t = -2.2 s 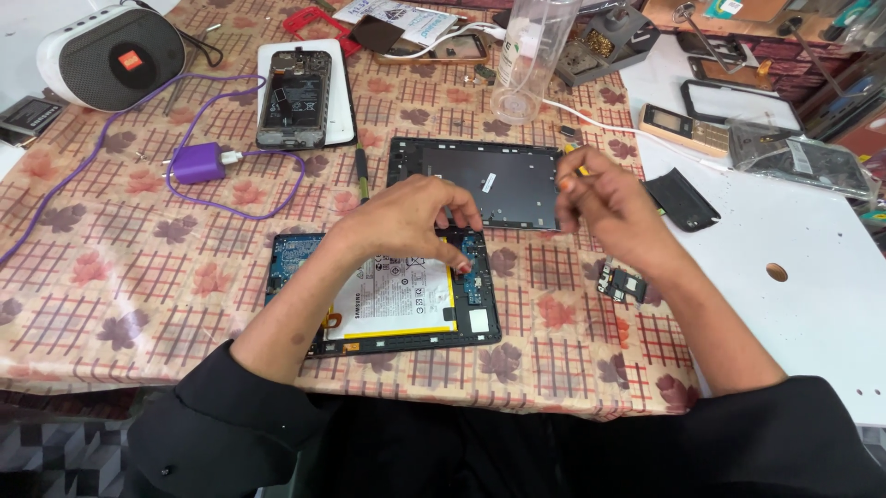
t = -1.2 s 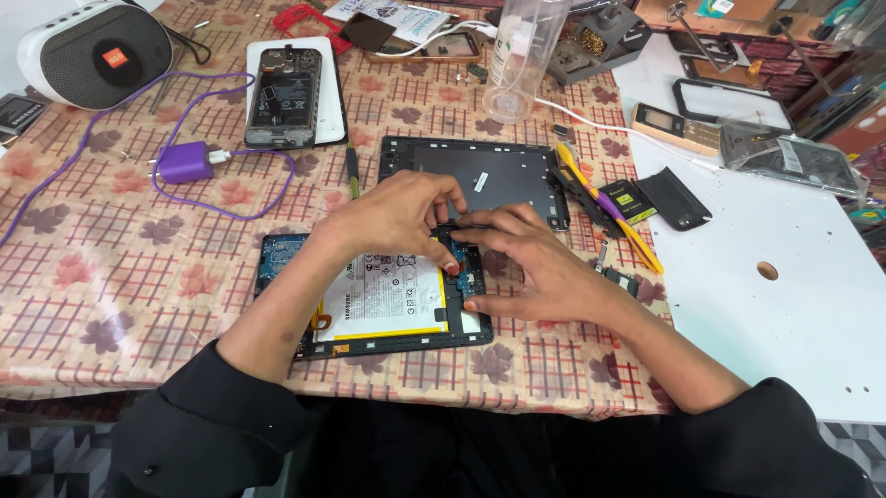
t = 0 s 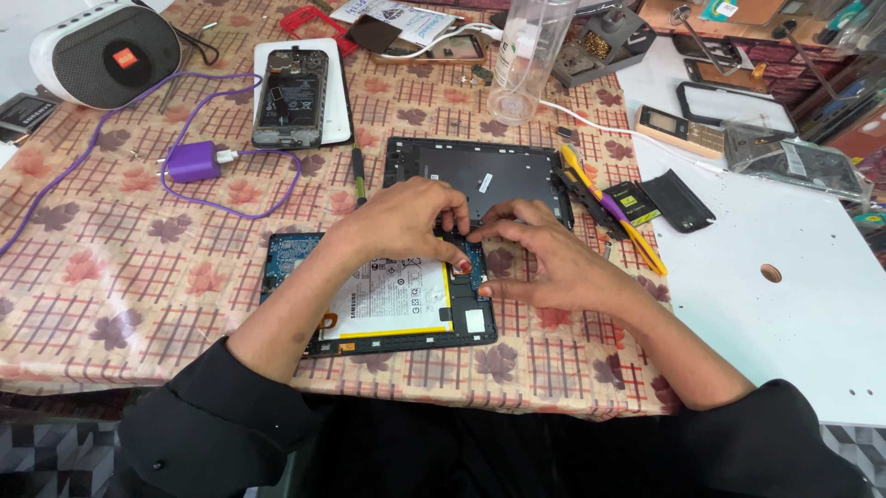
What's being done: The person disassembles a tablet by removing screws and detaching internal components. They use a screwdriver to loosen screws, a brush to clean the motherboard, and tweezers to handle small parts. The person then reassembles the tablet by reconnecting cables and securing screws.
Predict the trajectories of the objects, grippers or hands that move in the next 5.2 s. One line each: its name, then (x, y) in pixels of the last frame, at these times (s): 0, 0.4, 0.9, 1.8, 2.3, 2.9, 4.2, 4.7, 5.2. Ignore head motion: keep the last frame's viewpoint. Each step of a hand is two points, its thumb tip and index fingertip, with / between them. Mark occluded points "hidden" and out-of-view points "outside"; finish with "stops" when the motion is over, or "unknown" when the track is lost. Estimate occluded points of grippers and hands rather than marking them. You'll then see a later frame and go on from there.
left hand: (462, 271)/(454, 232) (463, 270)/(455, 233) (465, 273)/(455, 237) (502, 245)/(507, 235) (460, 264)/(446, 234) (451, 260)/(450, 242) (448, 267)/(447, 249) (443, 262)/(439, 243) (440, 258)/(437, 240)
right hand: (486, 300)/(472, 242) (490, 300)/(474, 244) (501, 259)/(482, 244) (535, 243)/(521, 230) (511, 278)/(475, 274) (514, 273)/(472, 268) (513, 281)/(472, 274) (493, 282)/(470, 272) (497, 287)/(467, 274)

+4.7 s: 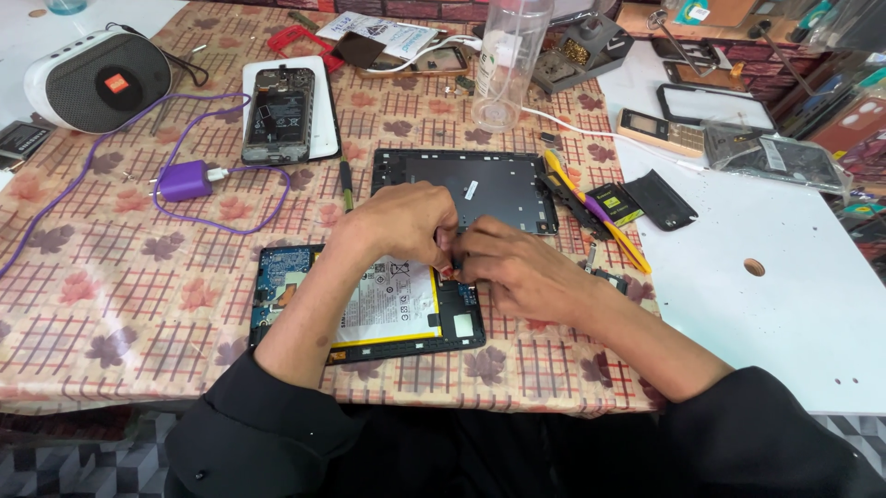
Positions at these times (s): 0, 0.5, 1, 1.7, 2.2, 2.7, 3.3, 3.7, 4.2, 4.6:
yellow and purple pry tool: (597, 210) (597, 210) (597, 210) (597, 210) (597, 210) (597, 210) (593, 201) (602, 173) (597, 205) (582, 185)
black plastic board cover: (574, 208) (574, 208) (574, 208) (574, 208) (574, 208) (572, 205) (575, 192) (560, 166) (585, 145) (505, 232)
left hand: (439, 270)/(435, 251) (436, 265)/(433, 248) (440, 262)/(435, 248) (459, 279)/(467, 228) (463, 270)/(475, 202) (406, 284)/(422, 222) (412, 286)/(432, 226) (418, 268)/(441, 224) (435, 233)/(441, 215) (424, 220)/(434, 218)
right hand: (489, 288)/(466, 279) (493, 292)/(463, 281) (511, 281)/(474, 282) (639, 165)/(611, 152) (630, 208)/(623, 177) (575, 214)/(588, 200) (576, 216)/(587, 207) (589, 175)/(594, 168) (599, 171)/(595, 167) (534, 217)/(528, 208)

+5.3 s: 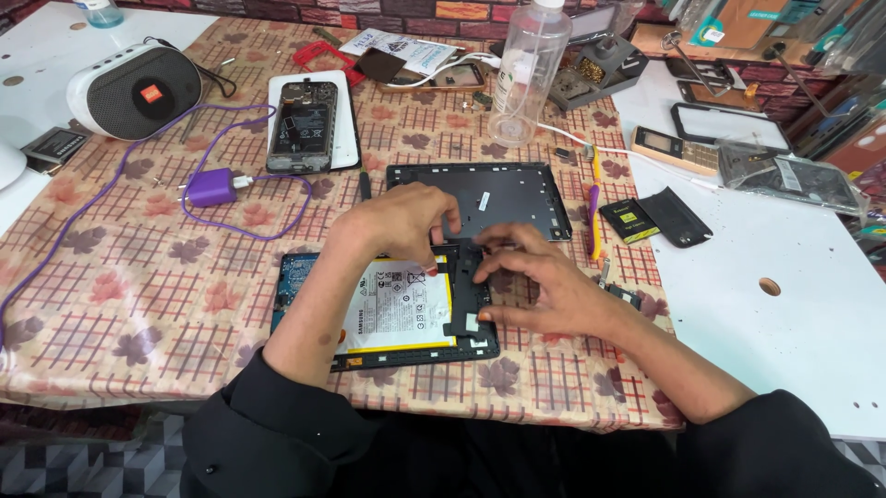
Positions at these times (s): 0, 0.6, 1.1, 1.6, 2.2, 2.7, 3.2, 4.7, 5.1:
black plastic board cover: (469, 290) (473, 304) stops
black and green screwdriver: (364, 187) (364, 187) (364, 187) (364, 187) (364, 187) (364, 187) hidden (547, 145) (525, 157)
left hand: (427, 276)/(446, 231) (430, 280)/(449, 236) (446, 280)/(457, 239) (454, 291)/(458, 247) (460, 302)/(467, 254) (466, 312)/(459, 267) (463, 210)/(463, 202) (484, 232)/(481, 177) (454, 301)/(449, 275)
right hand: (486, 321)/(481, 282) (491, 356)/(484, 286) (489, 358)/(481, 265) (482, 358)/(479, 266) (616, 202)/(609, 190) (672, 166)/(653, 152) (606, 206)/(596, 192) (531, 152)/(578, 88) (512, 176)/(542, 126)

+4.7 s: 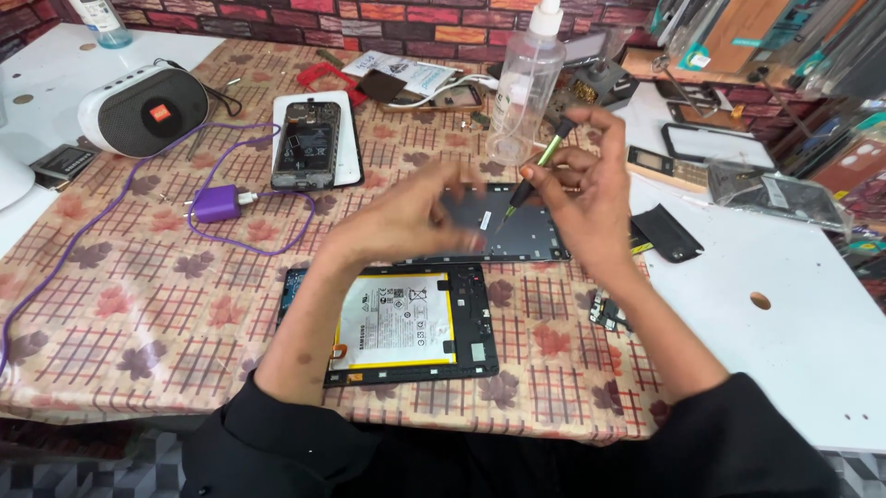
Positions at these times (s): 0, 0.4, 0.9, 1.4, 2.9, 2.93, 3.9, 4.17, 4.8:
black and green screwdriver: (539, 166) (518, 177) (526, 172) (528, 169) (513, 199) (513, 199) (511, 200) (511, 200) (517, 193)
left hand: (478, 249)/(476, 195) (449, 316)/(444, 290) (465, 308)/(456, 277) (460, 310)/(458, 264) (460, 309)/(462, 272) (460, 310)/(462, 272) (460, 310)/(463, 266) (460, 310)/(463, 266) (475, 276)/(474, 267)
right hand: (524, 172)/(568, 112) (506, 194)/(534, 146) (510, 201)/(550, 145) (511, 199)/(553, 138) (496, 235)/(527, 157) (496, 235)/(527, 157) (497, 235)/(527, 156) (498, 234)/(527, 156) (500, 225)/(536, 147)

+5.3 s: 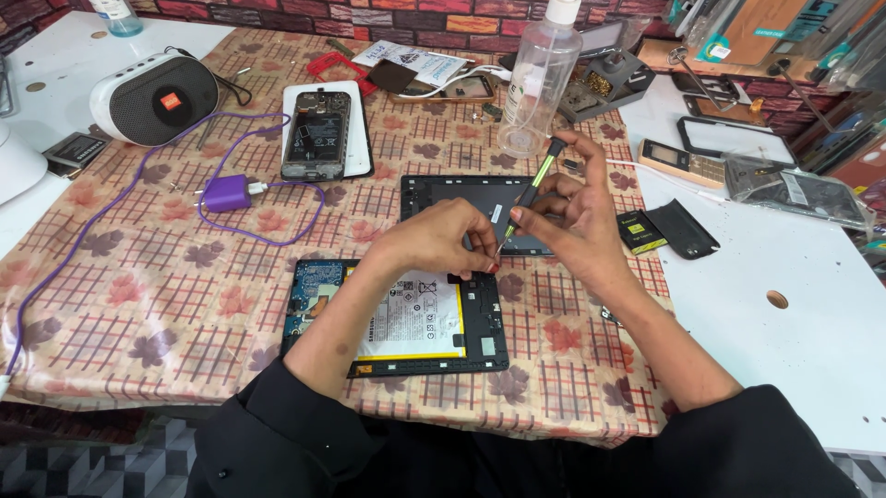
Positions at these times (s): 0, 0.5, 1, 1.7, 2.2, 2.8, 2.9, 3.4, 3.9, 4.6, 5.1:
black and green screwdriver: (533, 184) (616, 156) (599, 168) (550, 192) (512, 223) (512, 224) (512, 222) (526, 231) (507, 215) (506, 222) (530, 204)
left hand: (486, 270)/(485, 264) (508, 234)/(514, 227) (509, 238)/(516, 232) (482, 234)/(491, 231) (473, 286)/(471, 269) (474, 287)/(472, 272) (472, 286)/(472, 272) (467, 292)/(461, 266) (464, 299)/(468, 258) (464, 291)/(459, 255) (453, 265)/(451, 256)
right hand: (516, 214)/(558, 135) (580, 181)/(693, 121) (562, 200)/(663, 134) (530, 224)/(585, 141) (506, 259)/(524, 181) (504, 260)/(519, 186) (503, 259)/(517, 185) (497, 252)/(530, 191) (498, 248)/(524, 186) (486, 254)/(522, 192) (523, 245)/(553, 166)

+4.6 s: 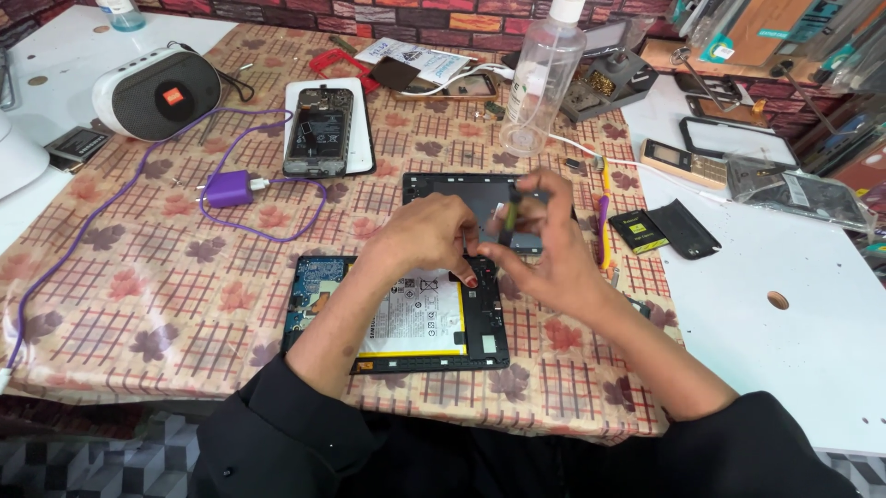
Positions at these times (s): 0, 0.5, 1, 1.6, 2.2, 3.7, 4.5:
black and green screwdriver: (509, 219) (534, 200) (537, 194) (514, 205) (513, 205) (517, 204) (515, 211)
left hand: (466, 288)/(461, 252) (456, 261)/(454, 253) (455, 256)/(454, 250) (447, 252)/(454, 248) (447, 253)/(453, 248) (452, 258)/(464, 251) (453, 258)/(464, 250)
right hand: (489, 250)/(525, 188) (526, 242)/(557, 162) (528, 221)/(568, 161) (500, 228)/(552, 162) (498, 227)/(548, 159) (504, 228)/(554, 163) (506, 233)/(548, 172)

